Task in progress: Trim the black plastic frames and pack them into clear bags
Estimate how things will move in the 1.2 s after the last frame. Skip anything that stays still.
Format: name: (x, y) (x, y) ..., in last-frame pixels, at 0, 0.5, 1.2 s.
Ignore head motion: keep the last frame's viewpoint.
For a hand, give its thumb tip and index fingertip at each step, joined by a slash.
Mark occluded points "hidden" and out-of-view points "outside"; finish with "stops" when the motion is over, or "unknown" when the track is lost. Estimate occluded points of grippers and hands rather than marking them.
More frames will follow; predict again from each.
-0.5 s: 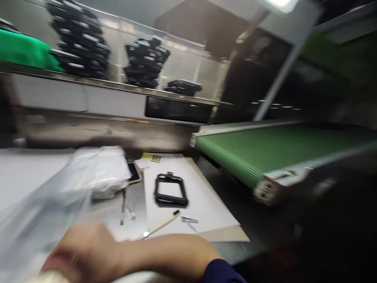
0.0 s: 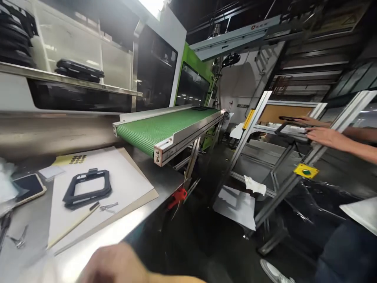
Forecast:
clear plastic bag: (32, 269) outside outside
right hand: (86, 257)/(75, 278) (120, 269)/outside outside

